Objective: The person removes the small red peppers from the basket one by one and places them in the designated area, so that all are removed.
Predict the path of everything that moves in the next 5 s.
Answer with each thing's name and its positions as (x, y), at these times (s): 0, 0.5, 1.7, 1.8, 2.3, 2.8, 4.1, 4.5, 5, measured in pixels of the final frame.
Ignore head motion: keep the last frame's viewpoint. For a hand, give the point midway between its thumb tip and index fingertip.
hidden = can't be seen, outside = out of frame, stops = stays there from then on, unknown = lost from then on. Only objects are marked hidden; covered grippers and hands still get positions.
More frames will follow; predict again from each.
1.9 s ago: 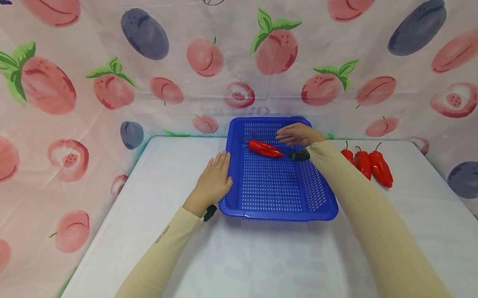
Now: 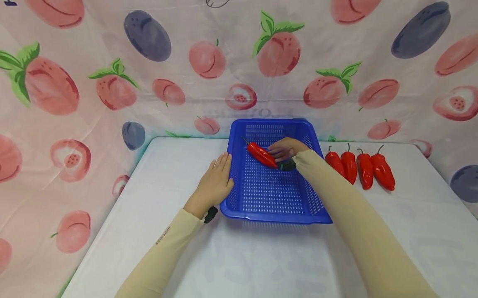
small red pepper: (261, 155) (257, 157) (247, 162) (247, 162) (246, 160) (245, 161) (245, 157) (249, 146) (258, 139)
right hand: (270, 148) (264, 153) (254, 160) (254, 160) (253, 158) (250, 157) (248, 152) (253, 143) (263, 134)

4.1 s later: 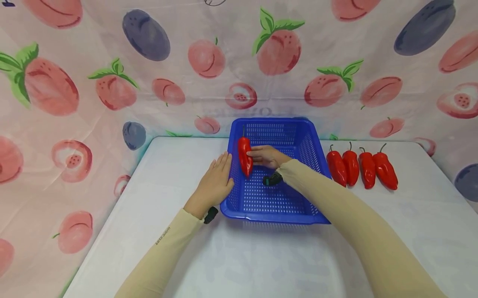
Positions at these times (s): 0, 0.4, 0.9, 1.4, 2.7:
small red pepper: (245, 156) (250, 146) (258, 138) (275, 138) (341, 138)
right hand: (249, 152) (253, 142) (263, 133) (279, 132) (346, 130)

